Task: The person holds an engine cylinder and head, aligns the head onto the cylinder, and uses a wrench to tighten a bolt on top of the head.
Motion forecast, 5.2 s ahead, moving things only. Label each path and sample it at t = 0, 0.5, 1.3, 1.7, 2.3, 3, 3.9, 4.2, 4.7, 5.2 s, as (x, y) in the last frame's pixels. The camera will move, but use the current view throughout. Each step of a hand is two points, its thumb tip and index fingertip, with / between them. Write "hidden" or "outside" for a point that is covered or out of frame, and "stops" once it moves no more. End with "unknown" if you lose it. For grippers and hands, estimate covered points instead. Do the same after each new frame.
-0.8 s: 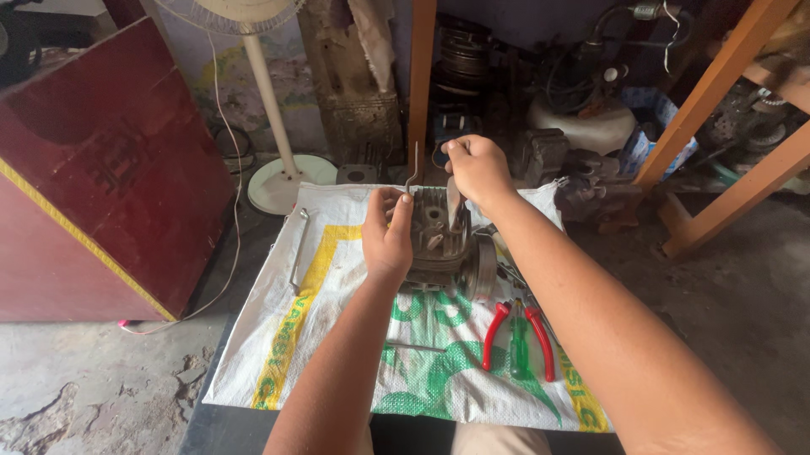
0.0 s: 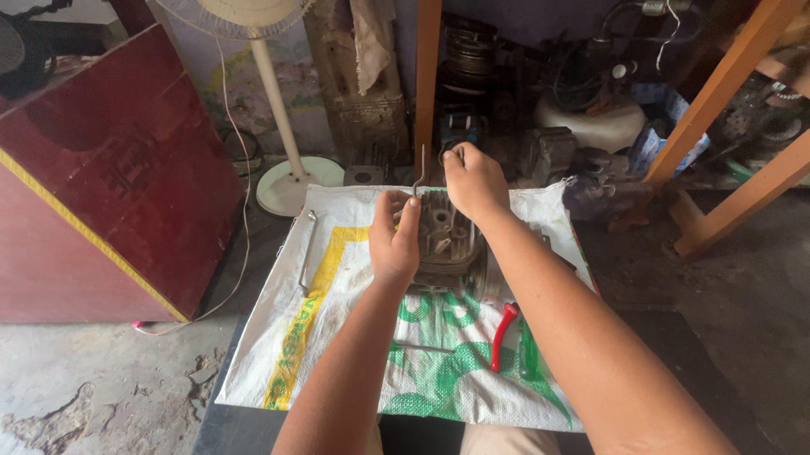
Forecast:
small dark bolt: hidden hidden (581, 299) (520, 213) (458, 228) (462, 228) (459, 226) stops
left hand: (414, 201)/(410, 200) (416, 200)/(418, 184) (414, 203)/(421, 195) (416, 203)/(423, 196) (416, 200)/(422, 196) (413, 201)/(420, 195) stops
right hand: (449, 152)/(453, 163) (510, 168)/(497, 183) (592, 311)/(580, 303) (522, 225)/(516, 208) (466, 230)/(460, 219) (467, 231)/(471, 228) (464, 229)/(473, 226) (460, 226)/(465, 214) (471, 220)/(470, 212) (464, 223)/(473, 218)

